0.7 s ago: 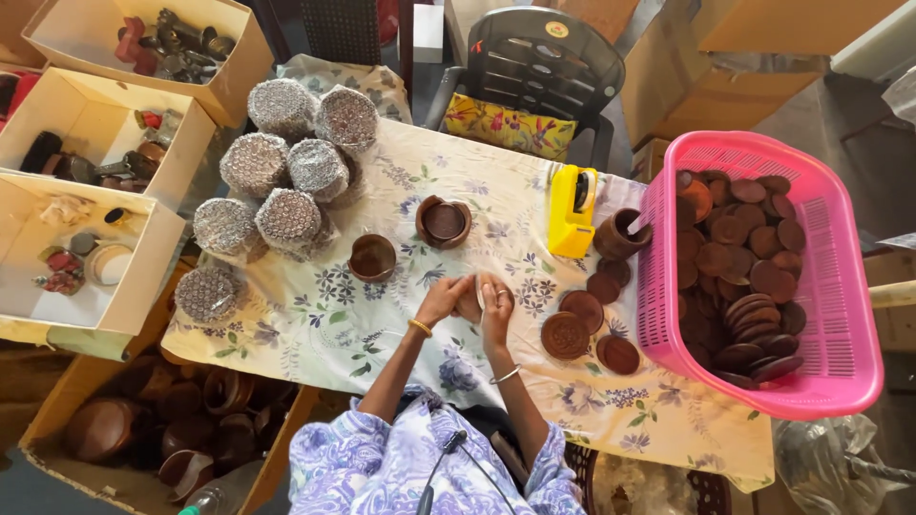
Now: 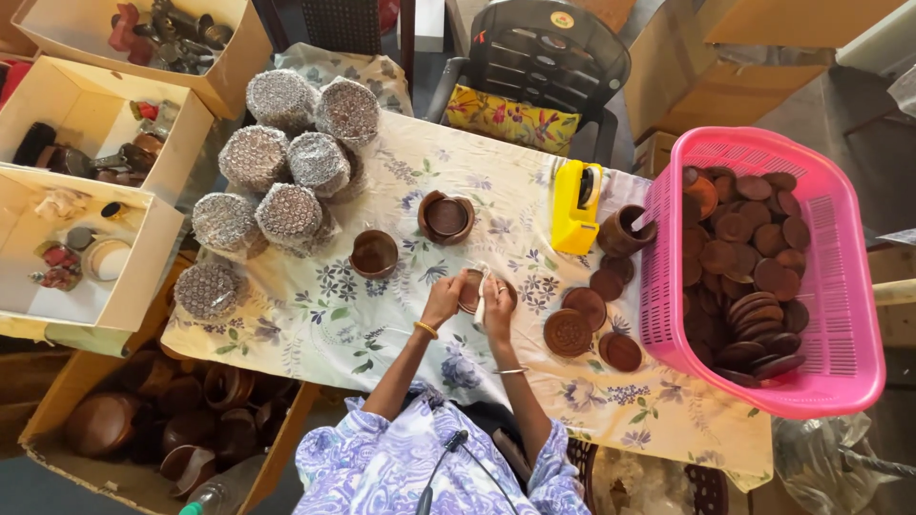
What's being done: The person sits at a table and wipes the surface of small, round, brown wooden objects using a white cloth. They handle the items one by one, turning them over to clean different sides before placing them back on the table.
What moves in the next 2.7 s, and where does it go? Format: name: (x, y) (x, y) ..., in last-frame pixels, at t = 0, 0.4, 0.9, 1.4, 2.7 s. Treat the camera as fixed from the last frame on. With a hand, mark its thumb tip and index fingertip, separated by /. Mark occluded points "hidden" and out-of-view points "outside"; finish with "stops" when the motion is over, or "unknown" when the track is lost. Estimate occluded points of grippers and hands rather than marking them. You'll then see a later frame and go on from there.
white cloth: (481, 296) (472, 309) (473, 308) (522, 301) (494, 265)
round brown wooden coaster: (469, 290) (441, 261) (448, 222) (450, 214) (450, 214)
left hand: (464, 271)/(468, 293) (443, 262)/(451, 270) (448, 225)/(456, 237) (495, 301)/(487, 267) (479, 274)/(498, 282)
right hand: (488, 281)/(483, 277) (469, 303)/(463, 307) (468, 306)/(464, 312) (533, 285)/(527, 286) (479, 278)/(498, 252)

